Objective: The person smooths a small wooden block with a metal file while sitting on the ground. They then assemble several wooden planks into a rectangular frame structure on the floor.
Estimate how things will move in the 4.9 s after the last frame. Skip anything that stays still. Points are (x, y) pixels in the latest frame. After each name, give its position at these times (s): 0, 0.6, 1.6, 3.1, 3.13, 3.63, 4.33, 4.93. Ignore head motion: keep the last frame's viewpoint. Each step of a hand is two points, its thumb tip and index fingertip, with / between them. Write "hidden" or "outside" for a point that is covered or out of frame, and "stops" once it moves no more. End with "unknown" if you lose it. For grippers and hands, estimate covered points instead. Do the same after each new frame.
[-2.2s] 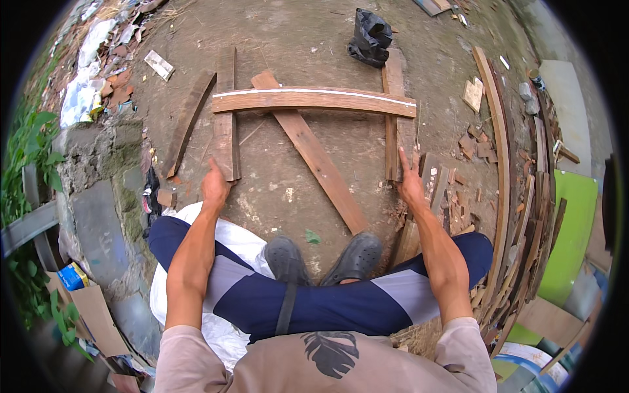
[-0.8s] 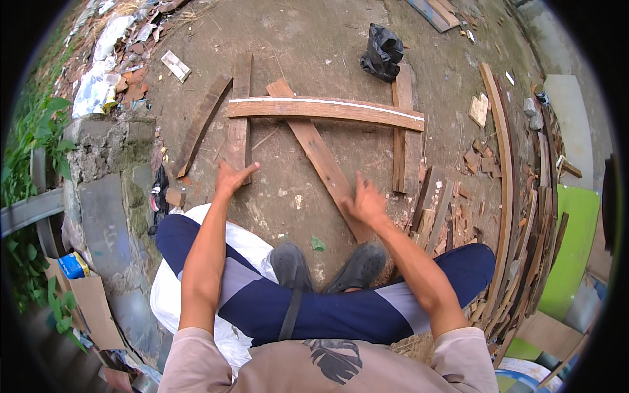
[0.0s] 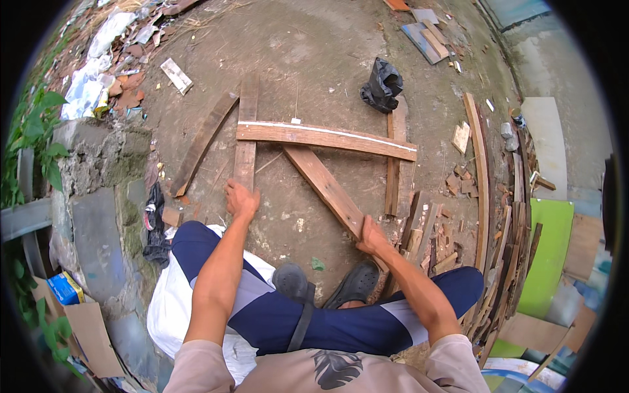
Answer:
wooden frame with white-striped crossbar: (327, 138) (324, 137) (322, 139) (319, 180) (320, 179) (321, 165) (332, 137) (334, 140)
flat reddish wooden plank: (317, 177) (431, 197) (373, 105) (330, 147) (332, 146) (334, 152) stops
left hand: (258, 190)/(228, 180) (252, 192)/(220, 178) (270, 182)/(240, 188) (284, 168)/(284, 164) (282, 168)/(284, 164) (280, 154)/(282, 163) (309, 124)/(307, 142) (256, 167)/(223, 163)
right hand: (359, 244)/(367, 217) (468, 213)/(457, 185) (411, 122)/(397, 97) (362, 163)/(353, 138) (361, 164)/(352, 139) (409, 139)/(414, 155) (416, 174)/(420, 172) (395, 190)/(411, 190)

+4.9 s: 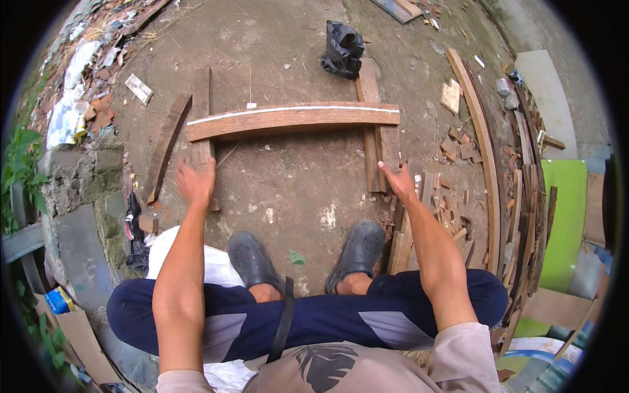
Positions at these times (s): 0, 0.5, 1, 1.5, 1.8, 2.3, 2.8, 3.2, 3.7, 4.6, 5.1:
left hand: (215, 160)/(184, 162) (218, 187)/(189, 176) (220, 179)/(190, 175) (191, 180)/(203, 186) (192, 181)/(202, 185) (189, 182)/(203, 182) (191, 186)/(202, 182) (193, 192)/(205, 191) stops
right hand: (378, 164)/(401, 163) (375, 182)/(402, 161) (377, 173)/(401, 162) (397, 162)/(395, 169) (395, 157)/(390, 164) (397, 156)/(392, 166) (398, 156)/(393, 169) (392, 159)/(399, 171) (376, 187)/(394, 178) (397, 170)/(391, 175) (397, 169)/(393, 178)

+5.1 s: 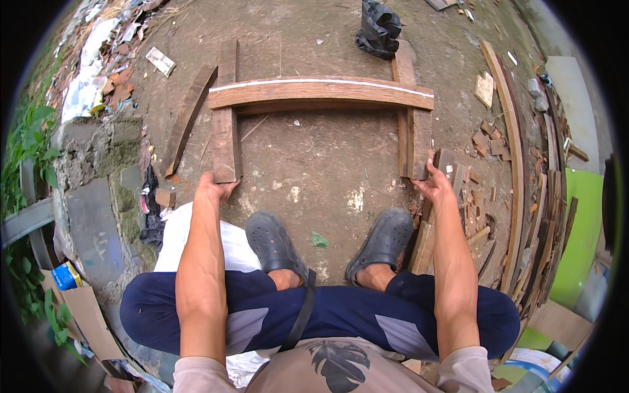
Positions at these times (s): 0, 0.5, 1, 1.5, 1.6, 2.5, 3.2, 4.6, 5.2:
wooden frame with white-striped crossbar: (322, 90) (329, 88) (325, 81) (321, 103) (326, 121) (328, 143) (323, 88) stops
left hand: (214, 172)/(224, 167) (221, 161)/(232, 159) (221, 116)/(215, 135) (172, 133)/(192, 119) (183, 135)/(195, 125) (205, 143)/(214, 137) (195, 131)/(216, 124) (244, 164)/(211, 158) (240, 165)/(212, 159)
right hand: (428, 158)/(422, 166) (432, 157)/(434, 170) (445, 100)/(443, 119) (473, 107)/(457, 93) (472, 118)/(456, 107) (452, 125)/(433, 118) (451, 123)/(438, 117) (401, 164)/(437, 137) (407, 166)/(436, 141)

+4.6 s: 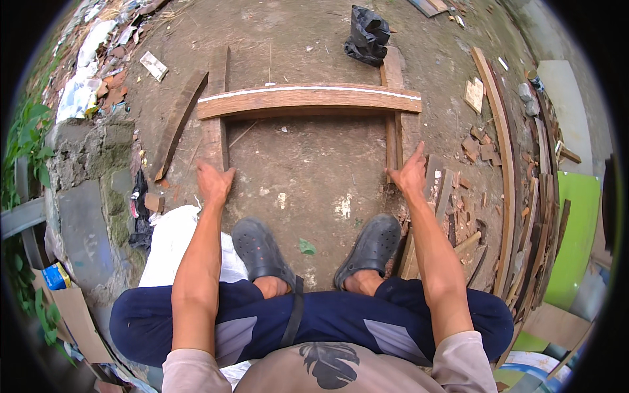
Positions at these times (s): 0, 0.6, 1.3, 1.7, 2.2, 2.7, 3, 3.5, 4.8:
left hand: (232, 170)/(200, 163) (228, 172)/(200, 165) (228, 172)/(198, 164) (229, 158)/(211, 163) (196, 171)/(210, 173) (199, 169)/(210, 165) (197, 168)/(209, 164) (202, 171)/(212, 168) (197, 150)/(195, 167)
right hand: (389, 171)/(425, 143) (395, 173)/(424, 146) (395, 172)/(423, 148) (394, 165)/(422, 149) (393, 168)/(416, 160) (396, 165)/(419, 156) (395, 171)/(419, 159) (394, 174)/(411, 172) (397, 176)/(405, 182)

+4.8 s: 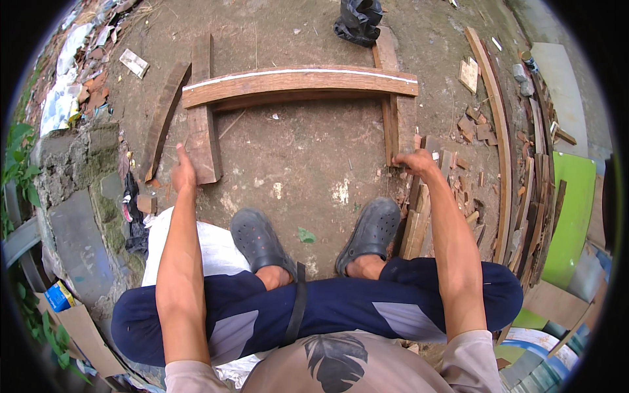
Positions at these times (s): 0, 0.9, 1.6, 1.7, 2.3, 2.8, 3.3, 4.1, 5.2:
wooden frame with white-striped crossbar: (301, 80) (300, 80) (301, 81) (303, 81) (302, 82) (301, 81) (305, 81) (301, 95) (303, 121)
left hand: (186, 144)/(185, 161) (223, 171)/(192, 163) (225, 169)/(191, 164) (218, 159)/(192, 167) (192, 166)/(205, 162) (191, 169)/(202, 163) (192, 163)/(205, 157) (187, 131)/(191, 150) (183, 149)/(190, 166)
right hand: (394, 158)/(402, 164) (394, 167)/(419, 140) (399, 168)/(415, 144) (398, 169)/(416, 147) (391, 158)/(411, 159) (391, 162)/(412, 158) (406, 141)/(406, 156) (410, 120)/(419, 138) (411, 140)/(418, 151)

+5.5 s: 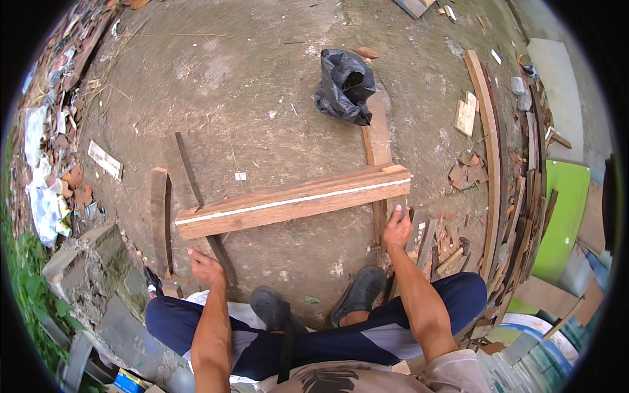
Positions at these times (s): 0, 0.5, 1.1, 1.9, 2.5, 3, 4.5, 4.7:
wooden frame with white-striped crossbar: (295, 202) (295, 196) (291, 188) (291, 178) (288, 176) (289, 175) (289, 170) (290, 169)
left hand: (190, 248)/(197, 251) (190, 244)/(193, 243) (190, 238)/(196, 241) (199, 233)/(194, 233) (220, 242)/(190, 241) (224, 240)/(192, 238) (205, 252)/(211, 240) (204, 252)/(212, 241)
right hand: (398, 205)/(405, 208) (397, 201)/(403, 200) (376, 199)/(407, 188) (375, 199)/(401, 183) (373, 229)/(397, 210) (373, 223)/(400, 205) (384, 227)/(388, 225) (384, 225)/(389, 223)

